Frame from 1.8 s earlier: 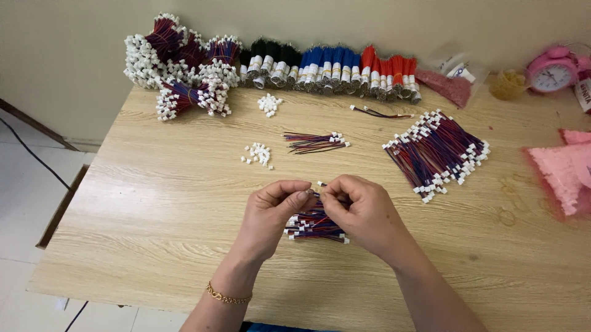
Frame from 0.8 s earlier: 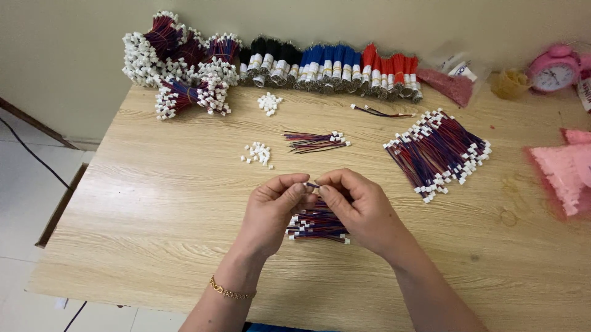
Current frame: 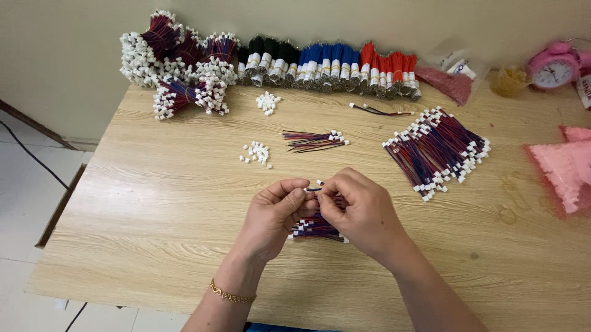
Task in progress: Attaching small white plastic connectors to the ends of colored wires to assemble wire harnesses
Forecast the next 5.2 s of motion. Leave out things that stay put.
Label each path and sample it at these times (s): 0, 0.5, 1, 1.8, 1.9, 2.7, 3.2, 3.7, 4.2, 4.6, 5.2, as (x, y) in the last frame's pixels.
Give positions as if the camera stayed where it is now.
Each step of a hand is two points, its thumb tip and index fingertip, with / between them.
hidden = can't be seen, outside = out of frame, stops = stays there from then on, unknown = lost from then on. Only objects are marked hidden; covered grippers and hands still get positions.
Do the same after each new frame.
bunch of wire harnesses with white connectors: (315, 227) (315, 227) (315, 227) (315, 227) (315, 227) (352, 198) (398, 160) (399, 172) stops
red, blue and black wire harness: hidden hidden hidden hidden hidden hidden hidden hidden (306, 140) (320, 134) (330, 206)
left hand: (300, 191)/(307, 184) (302, 191)/(307, 184) (304, 191)/(309, 184) (305, 187)/(310, 181) (304, 190)/(308, 182) (292, 206)/(297, 198) (296, 205)/(299, 199) (286, 204)/(290, 198) (295, 212)/(299, 205) (296, 210)/(300, 202) (326, 208)/(329, 204)
right hand: (321, 195)/(326, 199) (322, 195)/(326, 201) (325, 190)/(329, 199) (319, 192)/(322, 196) (320, 193)/(323, 193) (326, 208)/(330, 182) (376, 138)/(383, 124) (332, 140)/(333, 127) (324, 151)/(327, 143) (334, 152)/(338, 150) (338, 207)/(329, 199)

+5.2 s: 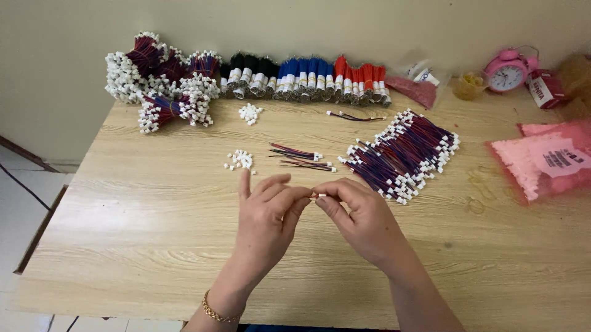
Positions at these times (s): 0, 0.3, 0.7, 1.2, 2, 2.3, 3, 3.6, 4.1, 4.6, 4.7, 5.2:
red, blue and black wire harness: (312, 196) (318, 188) (316, 192) (299, 200) (300, 207) (306, 199) (304, 201) stops
small white plastic connector: hidden hidden hidden hidden hidden (255, 172) (280, 183) (291, 197) stops
left hand: (309, 198)/(311, 194) (294, 198)/(299, 198) (293, 199)/(296, 201) (290, 201)/(293, 200) (299, 214)/(300, 210) (256, 176)/(252, 170) (276, 183)/(278, 178) (283, 195)/(291, 191) stops
right hand: (319, 195)/(311, 189) (345, 186)/(340, 178) (323, 190)/(326, 176) (304, 200)/(305, 203) (304, 209)/(304, 212) (308, 200)/(306, 202) (308, 200)/(307, 204) (306, 203)/(308, 209) (305, 203)/(306, 211) (305, 203)/(307, 210) (306, 202)/(308, 210) (305, 199)/(310, 205)

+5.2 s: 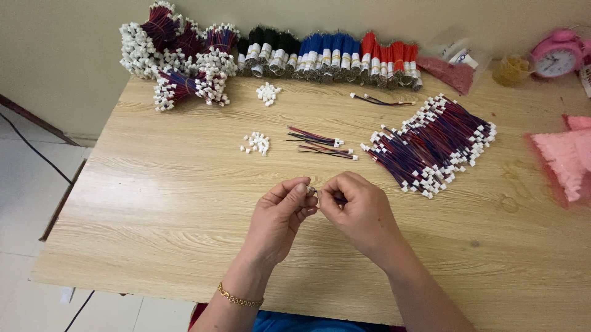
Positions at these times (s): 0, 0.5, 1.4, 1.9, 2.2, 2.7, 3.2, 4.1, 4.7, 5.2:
red, blue and black wire harness: (318, 195) (321, 193) (320, 192) (328, 159) (336, 141) (344, 142) (365, 146) (366, 139) (332, 131) (332, 138)
small white plastic connector: (308, 189) (312, 189) (313, 187) (319, 156) (328, 138) (335, 132) (359, 140) (361, 135) (339, 135) (323, 135)
left hand: (301, 186)/(308, 180) (305, 185)/(311, 179) (306, 186)/(311, 180) (314, 156)/(318, 149) (322, 136)/(326, 131) (329, 131)/(333, 124) (355, 140)/(358, 136) (354, 137)/(357, 135) (324, 126)/(328, 125) (315, 133)/(323, 127)
right hand: (322, 192)/(328, 198) (326, 192)/(331, 201) (326, 192)/(327, 195) (335, 157)/(336, 163) (342, 143)/(341, 146) (354, 137)/(348, 145) (376, 143)/(371, 149) (372, 134)/(369, 139) (338, 125)/(339, 128) (335, 136)/(337, 138)

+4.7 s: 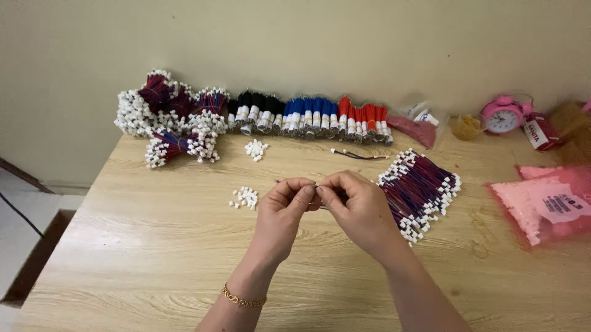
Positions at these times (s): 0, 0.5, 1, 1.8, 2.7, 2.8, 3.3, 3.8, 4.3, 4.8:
red, blue and black wire harness: (316, 193) (316, 199) (313, 201) stops
small white plastic connector: (322, 195) (307, 194) (306, 199) stops
left hand: (308, 187)/(312, 185) (300, 193)/(307, 186) (299, 198)/(306, 191) (297, 200)/(303, 194) (301, 200)/(306, 195) stops
right hand: (321, 190)/(322, 192) (318, 200)/(321, 201) (318, 206)/(317, 208) (311, 207)/(315, 210) (317, 199)/(316, 203) (314, 202)/(313, 206) (317, 199)/(315, 206) (317, 200)/(316, 204) stops

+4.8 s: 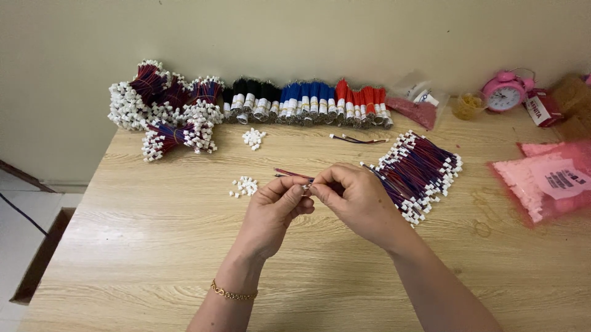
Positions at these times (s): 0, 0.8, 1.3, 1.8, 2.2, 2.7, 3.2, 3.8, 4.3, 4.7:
red, blue and black wire harness: (310, 188) (311, 187) (310, 189) (310, 189) (311, 189) (311, 190) (304, 193) (312, 196) (313, 196) (313, 225)
left hand: (299, 187)/(307, 182) (300, 186)/(306, 181) (300, 188)/(306, 183) (302, 187)/(307, 182) (301, 188)/(306, 183) (302, 188)/(306, 184) (292, 184)/(299, 181) (299, 191)/(304, 188) (303, 194)/(306, 189) (285, 223)/(286, 220)
right hand: (317, 190)/(316, 192) (313, 187)/(313, 188) (314, 188)/(315, 190) (313, 187)/(314, 189) (316, 190)/(315, 192) (319, 190)/(315, 192) (307, 199)/(307, 199) (321, 196)/(324, 204) (314, 195)/(319, 202) (341, 213)/(340, 206)

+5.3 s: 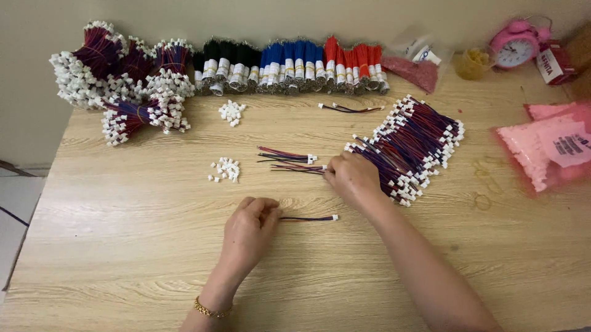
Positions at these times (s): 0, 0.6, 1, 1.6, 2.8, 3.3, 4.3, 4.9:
red, blue and black wire harness: (307, 219) (298, 233) stops
red, blue and black wire harness: (301, 168) (322, 186) (315, 185) (304, 199) (296, 194) (295, 194) (288, 191) (292, 208)
small white plastic connector: hidden hidden hidden hidden hidden hidden (219, 173) (269, 190)
left hand: (276, 212)/(275, 206) (320, 190)/(323, 181) (276, 195)/(281, 193) (315, 207)/(314, 182) (293, 199)/(296, 192) (293, 199)/(294, 195) (214, 177)/(216, 175) (270, 195)/(267, 182)
right hand: (326, 179)/(331, 175) (326, 189)/(326, 191) (354, 184)/(356, 179) (324, 198)/(318, 188) (301, 200)/(303, 200) (301, 195)/(295, 192) (292, 193)/(291, 195) (296, 208)/(299, 209)

